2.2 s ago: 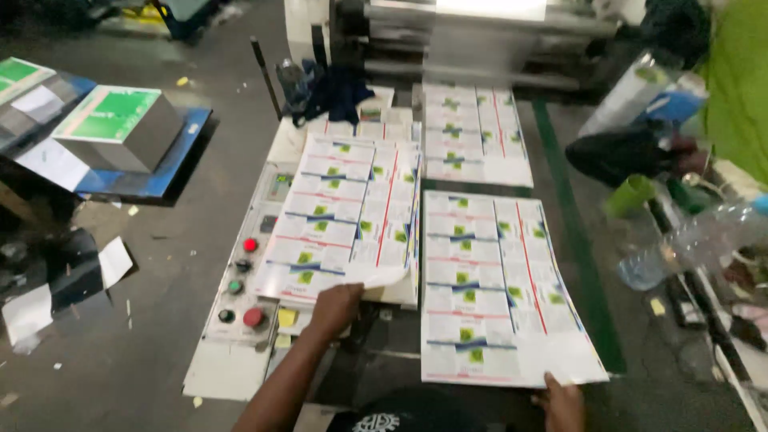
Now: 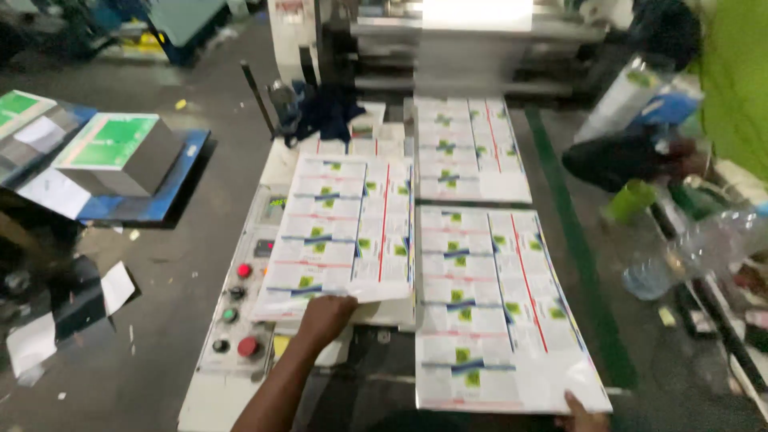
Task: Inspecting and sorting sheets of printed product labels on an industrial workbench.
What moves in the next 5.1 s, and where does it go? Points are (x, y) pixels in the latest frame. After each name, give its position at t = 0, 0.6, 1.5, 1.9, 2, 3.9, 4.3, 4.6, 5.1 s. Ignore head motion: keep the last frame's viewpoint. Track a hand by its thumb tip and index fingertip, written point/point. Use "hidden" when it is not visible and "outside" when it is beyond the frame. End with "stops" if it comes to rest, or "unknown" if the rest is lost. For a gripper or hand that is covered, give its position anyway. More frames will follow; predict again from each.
printed label sheet: (494, 302) (485, 235) (443, 161) (443, 161) (443, 161) (443, 161) hidden hidden hidden
printed label sheet: (342, 230) (343, 223) (433, 277) hidden hidden (438, 148) stops
printed label sheet: hidden hidden (319, 225) (333, 222) (336, 230) hidden (506, 298) (492, 287) (493, 252)
left hand: (354, 308)/(349, 310) (340, 286)/(338, 281) (363, 318)/(363, 295) (344, 304)/(347, 300) (342, 301)/(341, 303) (350, 322)/(348, 296) (342, 296)/(338, 298) (330, 301)/(330, 301) (300, 277)/(301, 268)
right hand: (558, 399)/(566, 384) (550, 329)/(551, 325) (512, 340)/(512, 328) unknown

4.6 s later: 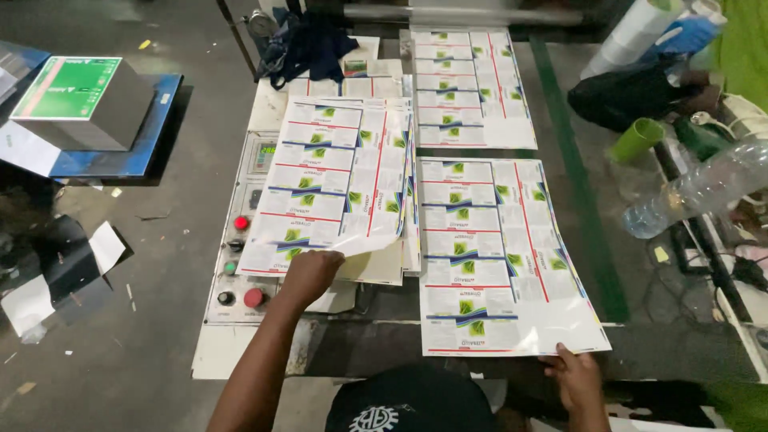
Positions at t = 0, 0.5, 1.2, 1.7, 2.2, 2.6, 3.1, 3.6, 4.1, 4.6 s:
printed label sheet: (498, 252) (500, 217) (456, 146) (456, 146) (456, 146) (456, 146) (456, 146) (456, 146) hidden hidden
printed label sheet: (330, 186) (344, 176) (404, 225) (431, 230) (467, 236) (505, 242) (479, 158) stops
printed label sheet: hidden hidden (306, 185) (338, 188) (336, 175) (348, 195) (355, 207) (433, 223) (467, 234) (502, 245)
printed label sheet: hidden hidden hidden hidden hidden hidden hidden (317, 194) (335, 186) (333, 182)
left hand: (340, 264)/(339, 264) (312, 238)/(314, 228) (413, 303)/(418, 290) (348, 270)/(347, 267) (345, 262)/(345, 262) (315, 247)/(315, 241) (399, 289)/(402, 277) (389, 294)/(387, 278) (351, 262)/(350, 262) (344, 252)/(344, 252)
right hand: (560, 345)/(559, 338) (552, 301)/(549, 300) (461, 294)/(460, 277) unknown

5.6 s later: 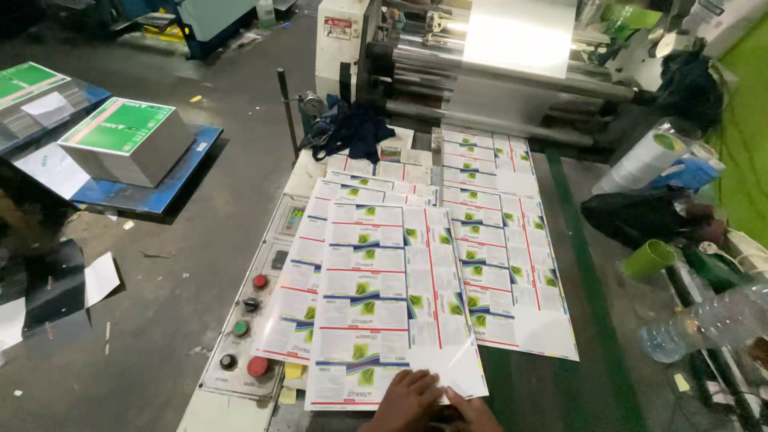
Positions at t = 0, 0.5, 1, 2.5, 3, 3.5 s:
printed label sheet: (390, 300) (480, 308) (529, 382) (490, 217) stops
printed label sheet: (306, 264) (306, 264) (419, 328) (448, 358) hidden hidden
printed label sheet: hidden hidden hidden (346, 282) (346, 282) (358, 267)
left hand: (434, 406)/(439, 389) (380, 380)/(379, 336) (356, 329)/(355, 328) (395, 379)/(398, 368) (361, 347)/(366, 333) (356, 324)/(358, 323)
right hand: (451, 391)/(448, 379) (545, 401)/(546, 390) outside (500, 406)/(496, 397) unknown

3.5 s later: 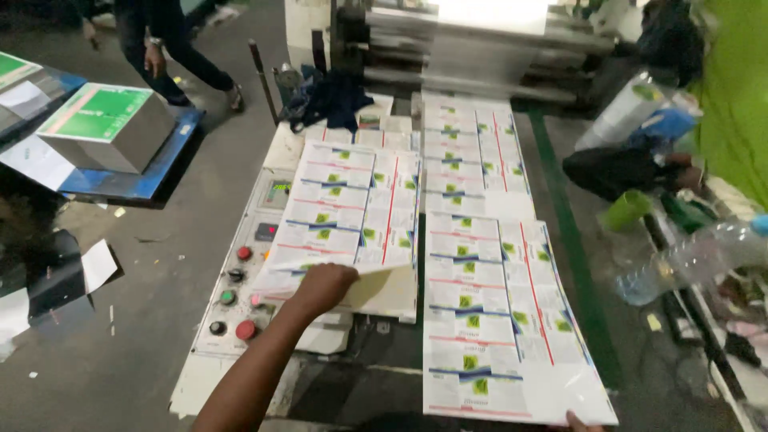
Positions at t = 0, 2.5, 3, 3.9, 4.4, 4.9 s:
printed label sheet: (344, 218) hidden (489, 275) (488, 175) stops
printed label sheet: hidden (356, 224) (368, 234) (406, 277) (472, 311) (510, 330)
printed label sheet: hidden hidden hidden (316, 225) (316, 225) (358, 234)
left hand: (350, 282)/(352, 282) (348, 274)/(346, 271) (329, 304)/(328, 298) (402, 348)/(407, 335) (356, 306)/(359, 291) (340, 285)/(339, 283)

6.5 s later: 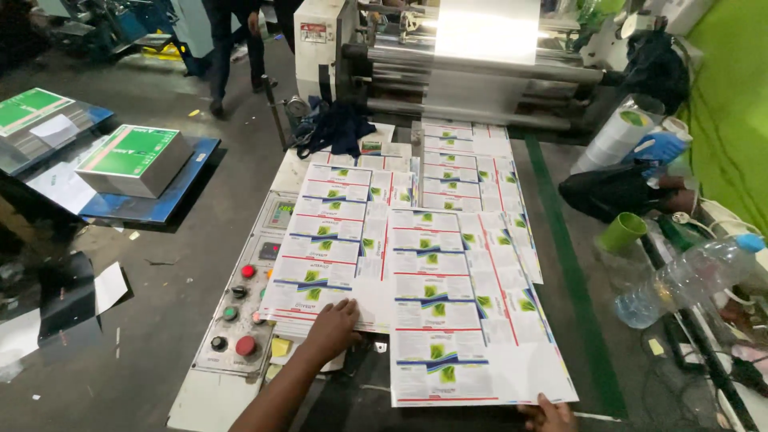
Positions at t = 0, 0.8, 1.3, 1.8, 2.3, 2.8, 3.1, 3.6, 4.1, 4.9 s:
printed label sheet: (470, 302) (483, 291) (492, 282) (488, 242) (480, 182) (480, 182) (480, 182) (480, 182) (480, 182) hidden
printed label sheet: (338, 242) (346, 220) (355, 230) (353, 238) (398, 271) (493, 313) (502, 310) (496, 277) (505, 162) (505, 162)
printed label sheet: hidden hidden hidden hidden (324, 229) (324, 229) (324, 229) (387, 245) (408, 254) (498, 315)
printed label sheet: hidden hidden hidden hidden hidden hidden hidden hidden (300, 248) (346, 247)
left hand: (355, 338)/(355, 305) (348, 303)/(351, 294) (343, 315)/(350, 303) (341, 300)/(336, 301) (426, 358)/(423, 349) (359, 330)/(357, 308) (355, 334)/(353, 308) (351, 328)/(351, 327) (415, 363)/(421, 347) (341, 329)/(345, 323)

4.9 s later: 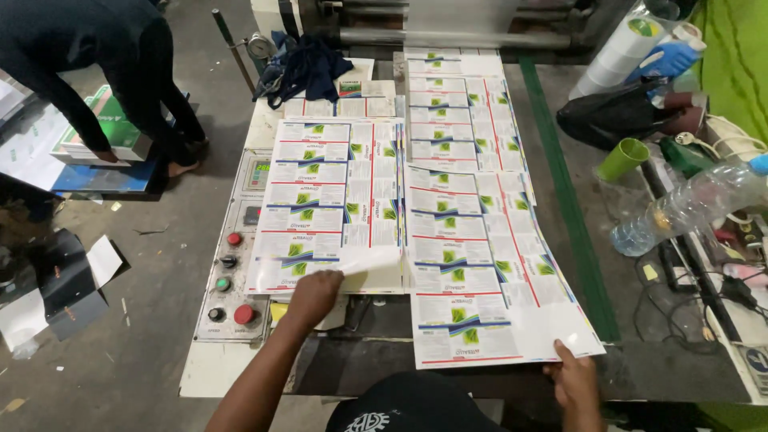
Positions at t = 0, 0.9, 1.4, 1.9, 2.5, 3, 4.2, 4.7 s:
printed label sheet: (490, 264) (487, 233) (462, 126) (462, 126) (462, 126) (462, 126) (462, 126) hidden
printed label sheet: (330, 204) (353, 216) (391, 244) (471, 252) (488, 268) (483, 251) (468, 152) (468, 152)
printed label sheet: hidden hidden (310, 205) (310, 205) (332, 219) (349, 203) (442, 261) (490, 270)
left hand: (335, 286)/(339, 280) (346, 291)/(349, 281) (421, 323)/(419, 316) (367, 305)/(350, 268) (344, 294)/(336, 293) (327, 272)/(328, 266) (366, 309)/(349, 272) (337, 283)/(332, 286)
right hand: (557, 341)/(559, 333) (535, 312)/(536, 307) (445, 320)/(437, 313) (530, 326)/(527, 321) (550, 361)/(549, 355) (535, 336)/(532, 332) (522, 325)/(520, 322) (562, 353)/(563, 347)

